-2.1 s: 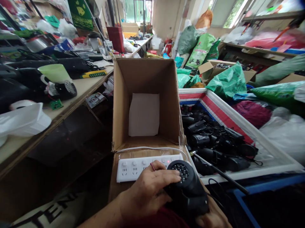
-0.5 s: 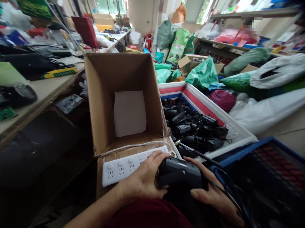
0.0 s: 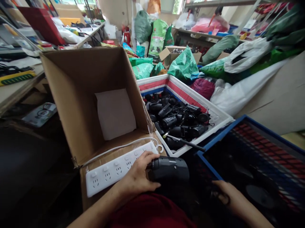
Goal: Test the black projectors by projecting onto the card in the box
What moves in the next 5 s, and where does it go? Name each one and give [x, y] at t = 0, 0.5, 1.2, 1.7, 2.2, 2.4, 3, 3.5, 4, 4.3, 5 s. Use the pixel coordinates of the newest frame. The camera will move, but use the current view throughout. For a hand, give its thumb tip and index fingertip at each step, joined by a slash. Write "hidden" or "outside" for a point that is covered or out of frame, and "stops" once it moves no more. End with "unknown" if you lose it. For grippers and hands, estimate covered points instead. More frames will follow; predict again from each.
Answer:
black projector with bracket: [170, 172] [165, 169] [206, 160] [204, 159] [203, 157] [204, 159] [210, 166] [211, 169] [207, 172] [208, 173] [205, 160]
small mallet with yellow tip: [180, 141] [178, 140] [236, 157] [240, 171] [243, 172] [245, 172] [243, 176] [233, 168] [230, 166] [231, 164] [220, 161]
left hand: [157, 186]/[162, 158] [154, 183]/[156, 158] [200, 160]/[194, 154] [199, 158]/[197, 154] [198, 156]/[197, 154] [200, 157]/[196, 155] [202, 175]/[201, 157] [210, 179]/[204, 158] [209, 170]/[202, 163] [207, 162]/[205, 164] [210, 172]/[198, 145]
right hand: [213, 186]/[209, 181] [181, 145]/[182, 142] [235, 171]/[233, 167] [240, 185]/[239, 175] unknown

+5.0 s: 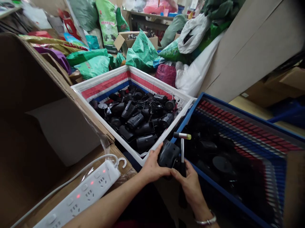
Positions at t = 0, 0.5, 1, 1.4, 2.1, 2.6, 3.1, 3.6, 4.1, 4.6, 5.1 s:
black projector with bracket: [170, 157] [170, 149] [170, 149] [168, 153] [157, 194] [161, 181] [160, 176] [159, 177] [159, 178] [157, 173] [156, 176]
small mallet with yellow tip: [183, 154] [198, 153] [231, 153] [210, 160] [172, 169] [185, 168] [186, 171] [181, 167] [179, 166] [179, 168] [178, 173]
left hand: [174, 171]/[162, 142] [171, 164]/[167, 140] [170, 166]/[167, 141] [170, 161]/[162, 143] [148, 167]/[153, 179] [148, 195]/[149, 156] [145, 181]/[140, 175] [147, 182]/[144, 174] [148, 180]/[148, 167] [156, 187]/[142, 159] [158, 182]/[141, 158]
right hand: [173, 167]/[177, 157] [199, 170]/[200, 154] [212, 166]/[214, 150] [203, 170]/[204, 164] outside/[169, 173] [167, 200]/[177, 173] [162, 196]/[179, 175] [160, 193]/[175, 173] [161, 190]/[174, 176] [158, 194]/[175, 171] [155, 196]/[175, 175]

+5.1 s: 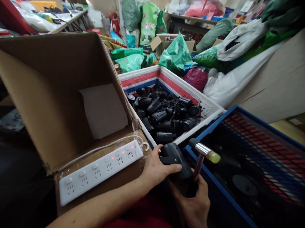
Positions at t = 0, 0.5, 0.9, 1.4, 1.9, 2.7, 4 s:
small mallet with yellow tip: [197, 170] [197, 169] [196, 167] [193, 166] [193, 166] [194, 164] [187, 205]
left hand: [180, 167]/[165, 146] [175, 167]/[162, 147] [172, 166]/[162, 147] [172, 166]/[163, 147] [173, 166]/[164, 149] [173, 166]/[163, 147] [178, 163]/[173, 153]
right hand: [172, 180]/[192, 171] [172, 179]/[188, 171] [173, 179]/[186, 169] [173, 178]/[184, 170] [175, 179]/[184, 170] [176, 176]/[186, 168] [188, 173]/[177, 177]

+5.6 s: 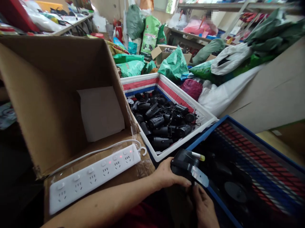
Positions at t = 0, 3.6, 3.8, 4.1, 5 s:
black projector with bracket: [185, 166] hidden [141, 161] [135, 161] [129, 161]
small mallet with yellow tip: [194, 174] hidden [189, 164] [171, 147] [161, 143]

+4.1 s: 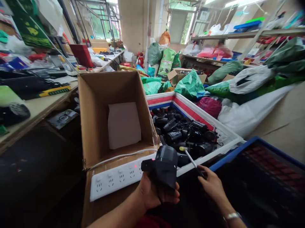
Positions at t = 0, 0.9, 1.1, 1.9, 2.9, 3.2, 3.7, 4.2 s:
black projector with bracket: [165, 167] [160, 166] [161, 165] [174, 183] [175, 191] [174, 201] [175, 205] [175, 202]
small mallet with yellow tip: [193, 163] [182, 158] [183, 158] [184, 162] stops
left hand: [152, 162]/[176, 180] [148, 162]/[171, 173] [150, 163]/[170, 171] [168, 205]/[156, 158] [160, 185]/[163, 172] [161, 191]/[165, 182] [162, 191]/[165, 186] [161, 191]/[164, 182]
right hand: [200, 175]/[197, 166] [187, 168]/[186, 161] [182, 169]/[183, 159] [177, 196]/[178, 170] [188, 194]/[182, 180] [182, 198]/[181, 198] [183, 193]/[186, 208] [184, 192]/[184, 204]

